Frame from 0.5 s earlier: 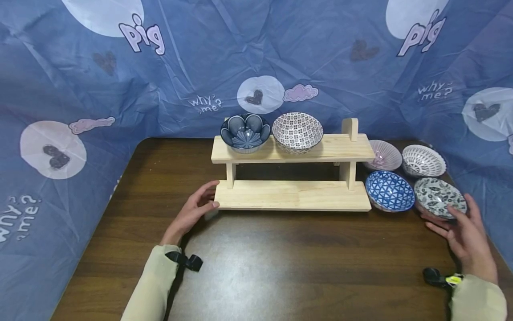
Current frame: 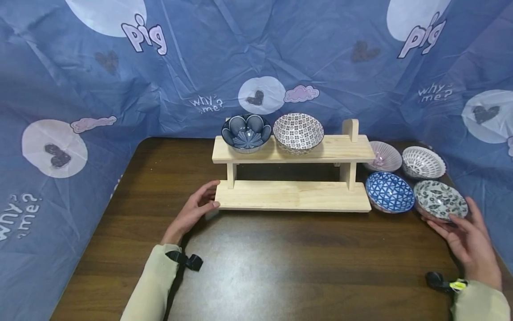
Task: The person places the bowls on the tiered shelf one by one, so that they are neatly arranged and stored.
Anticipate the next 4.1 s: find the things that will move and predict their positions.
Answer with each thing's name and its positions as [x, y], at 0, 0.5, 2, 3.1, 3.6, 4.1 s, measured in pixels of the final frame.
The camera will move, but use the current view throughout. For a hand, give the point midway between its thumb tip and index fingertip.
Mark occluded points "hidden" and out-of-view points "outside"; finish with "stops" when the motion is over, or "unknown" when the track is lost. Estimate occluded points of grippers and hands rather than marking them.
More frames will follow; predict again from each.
green leaf-patterned bowl: [440, 201] [448, 203] [448, 178] [420, 154] [400, 147] [379, 142]
right hand: [448, 202] [453, 207] [459, 182] [432, 157] [411, 148] [391, 142]

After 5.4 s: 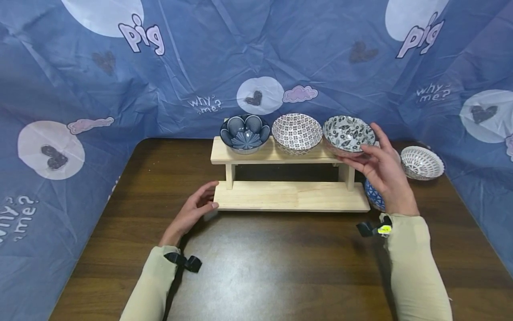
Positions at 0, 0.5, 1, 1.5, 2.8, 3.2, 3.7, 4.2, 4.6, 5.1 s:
right hand: [359, 135] [359, 135] [360, 135] [369, 136] [414, 162] [428, 178] [434, 192] [413, 196] [405, 194] [397, 189]

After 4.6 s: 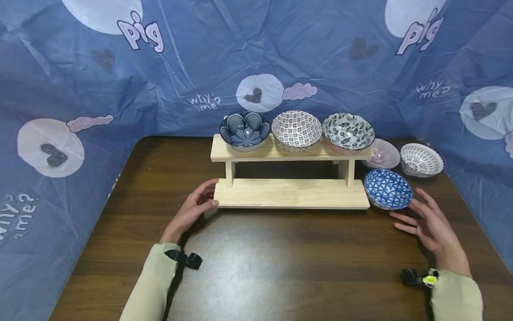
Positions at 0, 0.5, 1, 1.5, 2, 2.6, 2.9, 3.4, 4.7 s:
blue triangle-patterned bowl: [388, 189] [388, 189] [388, 189] [388, 189] [392, 189] [400, 184] [399, 181] [386, 179] [338, 182]
right hand: [405, 191] [397, 186] [394, 184] [394, 187] [399, 188] [408, 184] [408, 181] [396, 179] [349, 178]

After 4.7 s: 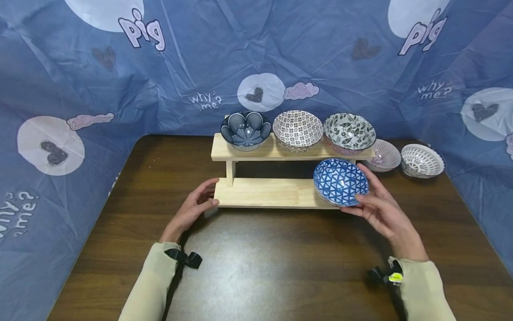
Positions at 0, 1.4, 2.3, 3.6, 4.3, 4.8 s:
blue triangle-patterned bowl: [341, 183] [289, 185] [267, 185] [257, 184] stops
right hand: [350, 178] [301, 180] [280, 180] [268, 178] [272, 175] [287, 176]

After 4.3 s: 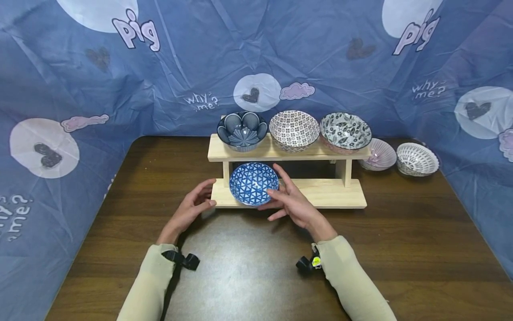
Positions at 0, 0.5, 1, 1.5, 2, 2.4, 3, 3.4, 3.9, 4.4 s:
right hand: [269, 176] [284, 176] [309, 177] [338, 179] [369, 181] [394, 184] [417, 184] [416, 182] unknown

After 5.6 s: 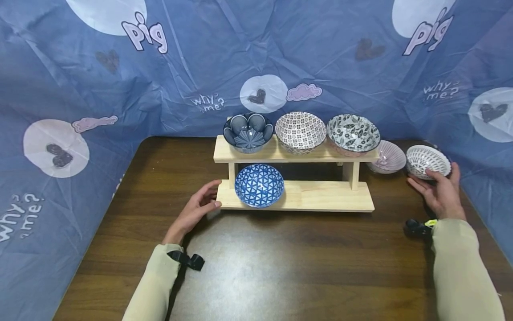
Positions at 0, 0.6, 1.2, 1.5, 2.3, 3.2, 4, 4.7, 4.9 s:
white bowl with dark dashes: [428, 163] [429, 165] [434, 173] [436, 177] [432, 183] [416, 189] [388, 191] [363, 190] [356, 189]
right hand: [426, 165] [428, 169] [433, 177] [436, 181] [437, 186] [422, 193] [395, 193] [371, 189] [363, 188]

